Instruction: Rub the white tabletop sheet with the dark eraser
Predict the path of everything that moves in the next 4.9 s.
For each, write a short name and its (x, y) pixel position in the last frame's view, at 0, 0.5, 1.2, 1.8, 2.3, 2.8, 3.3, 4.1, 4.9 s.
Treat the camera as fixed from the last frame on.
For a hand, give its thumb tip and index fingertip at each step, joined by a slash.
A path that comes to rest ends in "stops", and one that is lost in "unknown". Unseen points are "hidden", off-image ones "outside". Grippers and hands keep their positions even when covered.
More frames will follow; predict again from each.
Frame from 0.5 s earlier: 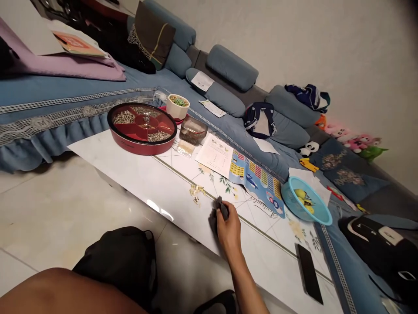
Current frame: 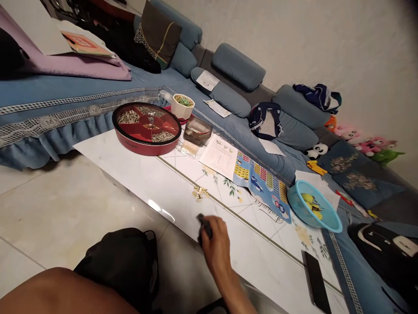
dark gray cloth eraser: (204, 227) (218, 209) (245, 252) (208, 188) (235, 204) (213, 210) (217, 195) (237, 231) (257, 227)
small pile of pale shell scraps: (199, 193) (199, 193) (199, 193) (198, 194) (196, 197) (216, 213) (280, 250) stops
right hand: (208, 225)/(204, 214) (215, 222)/(220, 205) (261, 272)/(259, 276) (270, 278)/(266, 287) (273, 280)/(269, 288) (271, 281)/(267, 291) (271, 280)/(267, 287) (271, 283)/(266, 288) (272, 283)/(270, 291)

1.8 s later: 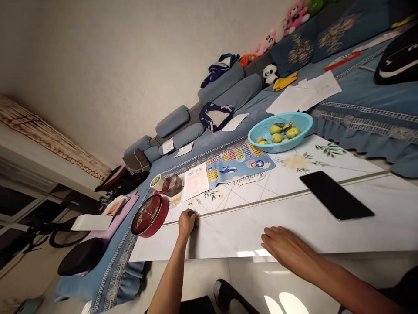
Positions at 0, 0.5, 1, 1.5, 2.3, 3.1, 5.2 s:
dark gray cloth eraser: (192, 216) (210, 209) (201, 228) (197, 216) (224, 227) (236, 209) hidden
small pile of pale shell scraps: (199, 224) (207, 224) (215, 224) (251, 212) stops
left hand: (193, 215)/(194, 213) (212, 211)/(214, 204) (201, 228)/(199, 225) (197, 213)/(195, 210) (224, 226)/(221, 222) (235, 214)/(235, 206) (140, 251)/(139, 251)

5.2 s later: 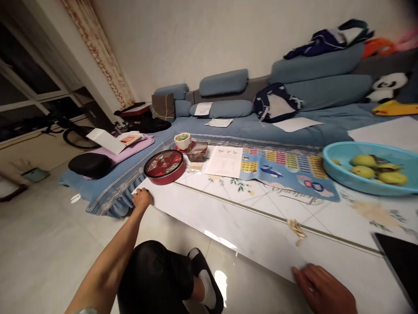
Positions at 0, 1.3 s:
left hand: (151, 192)/(148, 191) (306, 306)/(330, 295)
right hand: (295, 271)/(308, 288) (334, 272)/(371, 273)

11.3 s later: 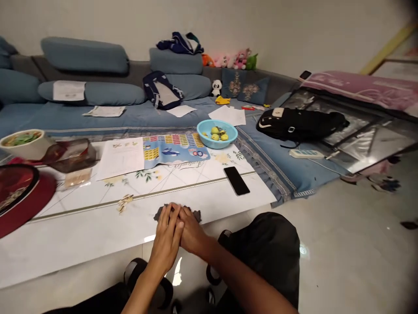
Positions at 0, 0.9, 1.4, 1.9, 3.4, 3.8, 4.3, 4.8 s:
dark gray cloth eraser: (178, 214) (216, 180) (239, 157) (265, 194) (115, 238) (92, 227) (125, 208) (147, 197)
black smartphone: (236, 180) (244, 178) (270, 169) (270, 167) (244, 180) stops
small pile of pale shell scraps: (125, 202) (125, 202) (125, 202) (125, 202) (125, 202) (125, 202) (125, 202) (158, 200)
left hand: (179, 224)/(178, 206) (220, 181)/(218, 174) (241, 154)/(240, 148) (270, 198)/(274, 186) (114, 229)/(118, 224) (93, 219)/(97, 212) (123, 201)/(125, 193) (149, 190)/(153, 182)
right hand: (168, 231)/(163, 213) (242, 182)/(246, 175) (271, 169)/(265, 168) (269, 166)/(273, 163) (223, 185)/(228, 174) (204, 196)/(202, 192) stops

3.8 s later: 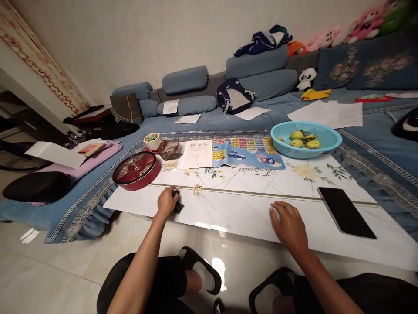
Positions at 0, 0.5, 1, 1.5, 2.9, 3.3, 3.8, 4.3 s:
dark gray cloth eraser: (176, 200) (196, 194) (213, 191) (216, 190) (212, 195) (219, 189) (221, 197) (205, 183)
small pile of pale shell scraps: (197, 190) (197, 190) (221, 197) (225, 200) (240, 201) stops
left hand: (178, 194)/(180, 191) (196, 189)/(197, 183) (215, 186)/(220, 180) (220, 186)/(229, 184) (212, 192)/(217, 185) (220, 189)/(229, 182) (218, 192)/(228, 185) (209, 187)/(207, 179)

